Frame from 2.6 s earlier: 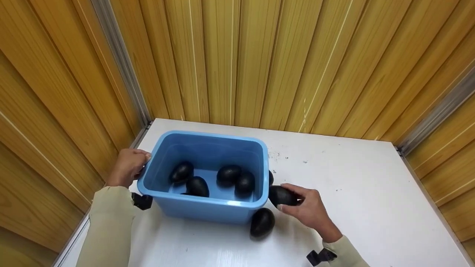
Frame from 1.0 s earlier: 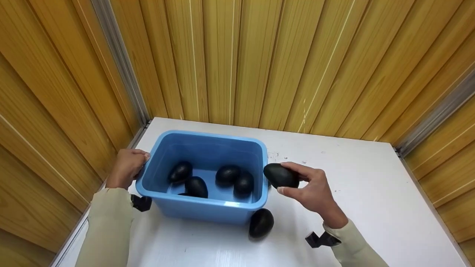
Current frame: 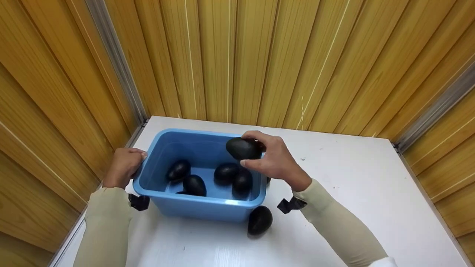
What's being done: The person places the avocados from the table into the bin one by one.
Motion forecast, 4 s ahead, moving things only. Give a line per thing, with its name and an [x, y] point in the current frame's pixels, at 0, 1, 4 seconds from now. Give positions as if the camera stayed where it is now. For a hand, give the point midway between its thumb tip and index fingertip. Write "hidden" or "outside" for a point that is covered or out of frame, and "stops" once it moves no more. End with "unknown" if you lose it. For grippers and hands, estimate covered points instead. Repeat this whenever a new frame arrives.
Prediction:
dark avocado: [243, 149] [204, 154] [204, 172]
right hand: [245, 153] [209, 126] [272, 176]

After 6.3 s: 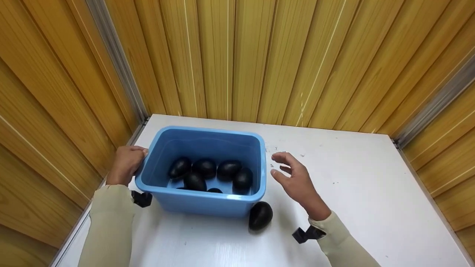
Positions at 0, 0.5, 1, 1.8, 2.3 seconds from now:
dark avocado: [260, 216] [260, 216] [257, 220] [277, 206] [287, 194]
right hand: [275, 165] [261, 211] [254, 221] [275, 208] [284, 196]

